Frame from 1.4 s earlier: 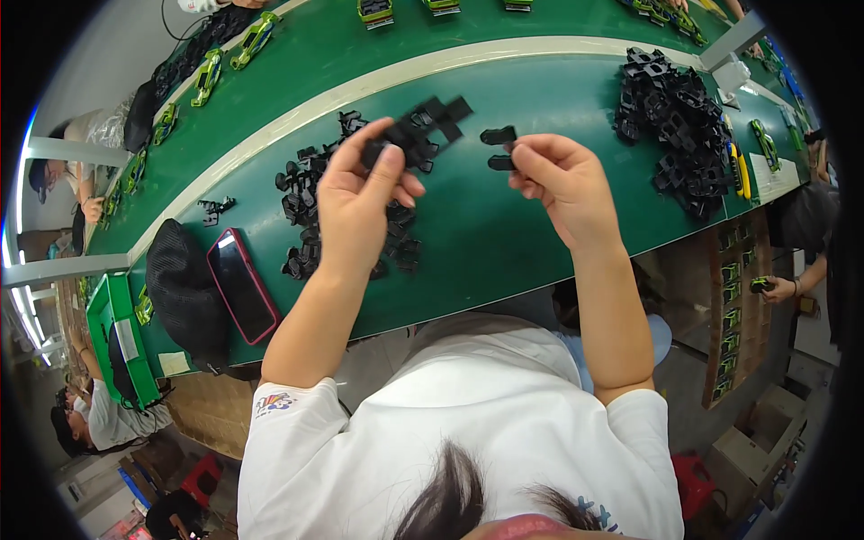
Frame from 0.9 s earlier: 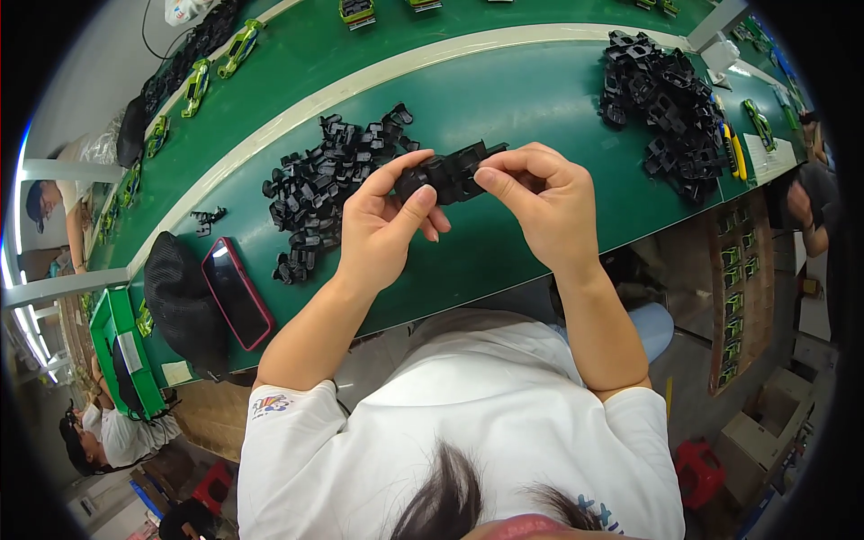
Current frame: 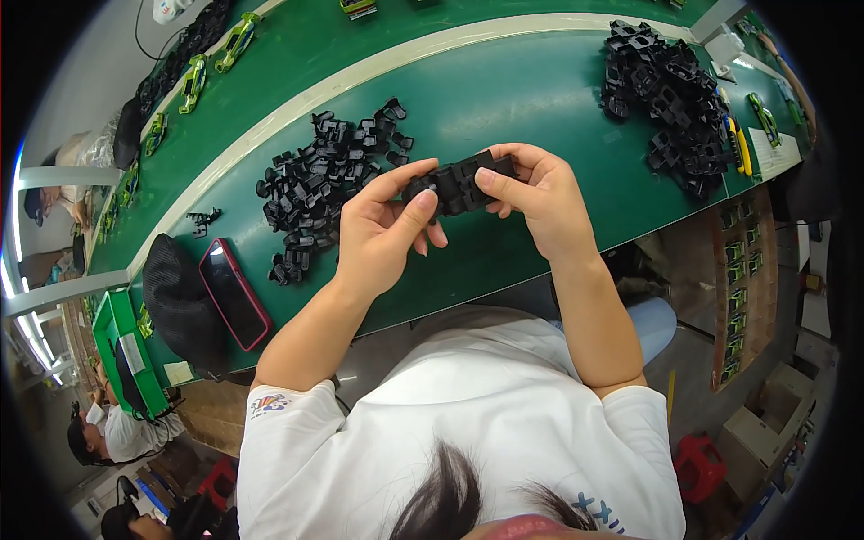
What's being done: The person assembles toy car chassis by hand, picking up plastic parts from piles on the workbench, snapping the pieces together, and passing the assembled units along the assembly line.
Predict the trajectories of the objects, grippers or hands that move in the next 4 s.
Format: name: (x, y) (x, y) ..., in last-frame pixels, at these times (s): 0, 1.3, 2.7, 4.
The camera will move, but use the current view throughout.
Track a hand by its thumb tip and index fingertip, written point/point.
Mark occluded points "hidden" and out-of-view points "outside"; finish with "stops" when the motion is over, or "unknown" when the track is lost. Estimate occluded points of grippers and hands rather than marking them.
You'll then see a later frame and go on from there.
black plastic chassis frame: (459, 185) outside hidden hidden
black plastic chassis frame: hidden hidden (587, 208) (150, 254)
left hand: (432, 195)/(434, 166) outside (458, 172)/(504, 177) (141, 262)/(141, 272)
right hand: (479, 172)/(480, 160) (547, 150)/(556, 150) (605, 224)/(629, 205) (423, 111)/(403, 91)

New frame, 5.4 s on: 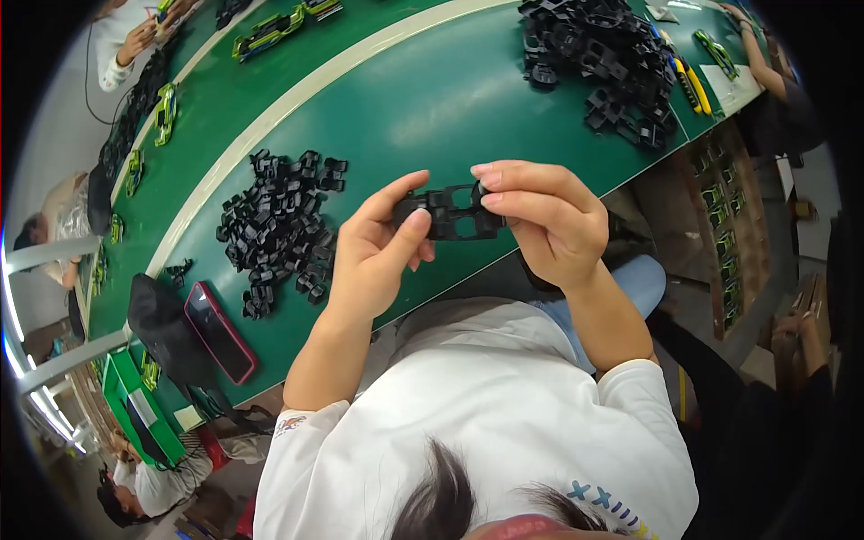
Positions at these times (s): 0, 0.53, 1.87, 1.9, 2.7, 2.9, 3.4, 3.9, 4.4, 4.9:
black plastic chassis frame: (452, 215) (445, 217) (445, 227) (445, 226) (434, 208) (431, 204) (427, 196) (430, 203) (441, 214) (445, 222)
black twin-seat insert: (483, 202) (467, 215) (461, 219) (460, 219) (449, 203) (445, 198) (445, 190) (458, 194) (468, 209) (470, 218)
left hand: (420, 212)/(419, 177) (426, 221)/(424, 179) (443, 232)/(433, 189) (445, 232)/(432, 187) (439, 224)/(424, 187) (437, 223)/(414, 185) (424, 212)/(407, 177) (410, 203)/(406, 179) (416, 206)/(426, 186) (413, 212)/(430, 189)
right hand: (501, 198)/(490, 199) (500, 204)/(490, 208) (472, 222)/(459, 211) (470, 221)/(458, 212) (469, 208)/(464, 207) (463, 210)/(463, 201) (456, 210)/(468, 201) (484, 209)/(488, 203) (494, 229)/(495, 220) (487, 244)/(496, 228)

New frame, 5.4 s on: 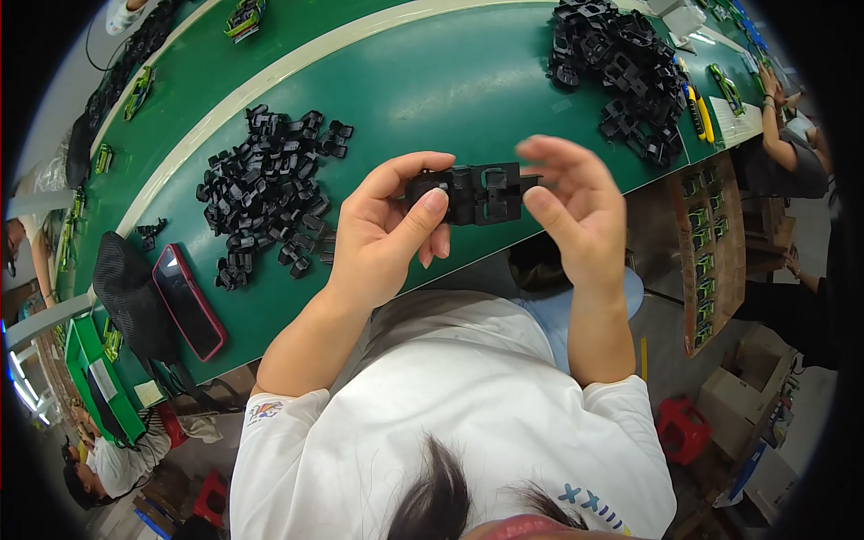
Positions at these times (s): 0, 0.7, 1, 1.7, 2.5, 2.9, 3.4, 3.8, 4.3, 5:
black plastic chassis frame: (470, 194) (473, 205) (472, 200) (470, 202) (467, 194) (476, 191) (480, 194) (486, 196) stops
left hand: (439, 193)/(446, 164) (452, 210)/(454, 176) (445, 192)/(448, 170) (441, 202)/(442, 173) (422, 181)/(433, 166) (426, 185)/(438, 160) (424, 191)/(439, 159) (434, 190)/(446, 163) unknown
right hand: (533, 188)/(547, 144) (496, 194)/(499, 174) (500, 203)/(496, 175) (494, 207)/(491, 175) (509, 226)/(516, 164) (508, 227)/(531, 168) (511, 230)/(533, 170) (545, 197)/(537, 170) stops

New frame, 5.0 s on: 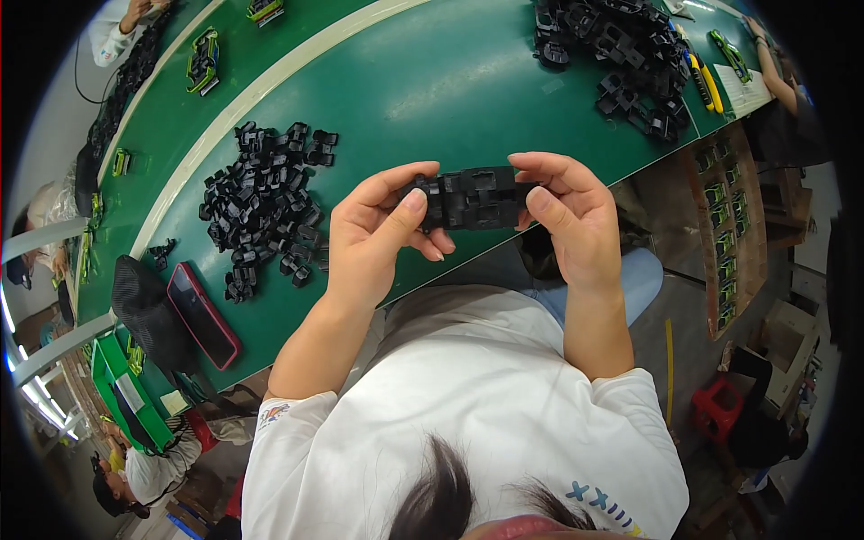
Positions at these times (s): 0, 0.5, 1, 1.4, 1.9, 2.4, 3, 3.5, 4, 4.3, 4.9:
black plastic chassis frame: (471, 198) (469, 205) (470, 204) (372, 124) (190, 17) (199, 30) (188, 16) (188, 16) hidden hidden hidden
black twin-seat insert: (485, 197) (482, 204) (483, 203) (386, 117) hidden hidden hidden hidden hidden hidden hidden
black plastic chassis frame: hidden hidden hidden hidden hidden (640, 109) (633, 131) (440, 112) (213, 147) (300, 136) (387, 175)
black twin-seat insert: hidden hidden hidden hidden hidden hidden hidden hidden (326, 145) (417, 125) (450, 162)
left hand: (413, 192)/(430, 166) (424, 200)/(434, 170) (430, 206)/(435, 173) (297, 133)/(318, 112) (179, 25)/(178, 28) (187, 39)/(190, 38) (276, 102)/(293, 84) (379, 174)/(385, 151) (207, 167)/(206, 156) (272, 161)/(269, 141) (362, 182)/(352, 166)
right hand: (529, 193)/(520, 157) (499, 208)/(500, 185) (494, 209)/(501, 198) (508, 152)/(519, 122) (490, 170)/(504, 150) (484, 168)/(495, 168) (639, 160)/(650, 146) (491, 145)/(474, 151) (324, 149)/(323, 117) (390, 140)/(390, 108) (455, 172)/(446, 132)

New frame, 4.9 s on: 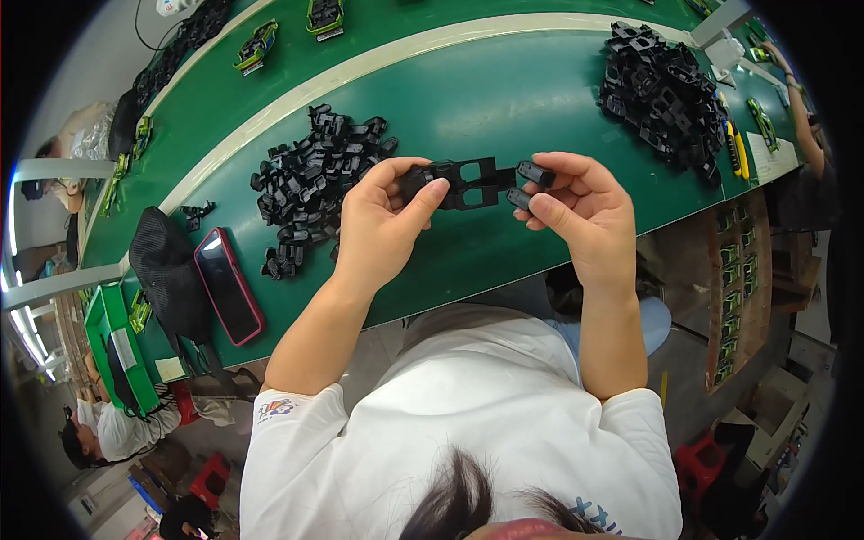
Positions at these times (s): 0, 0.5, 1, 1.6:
black plastic chassis frame: (459, 185) (465, 202) (471, 204) (479, 205)
black twin-seat insert: (529, 185) (493, 202) stops
left hand: (441, 185)/(429, 169) (450, 197)/(446, 182) (458, 204)/(454, 186) (461, 206)/(456, 185)
right hand: (534, 194)/(529, 158) (511, 194)/(503, 177) (510, 191)/(523, 158) (495, 200)/(506, 191)

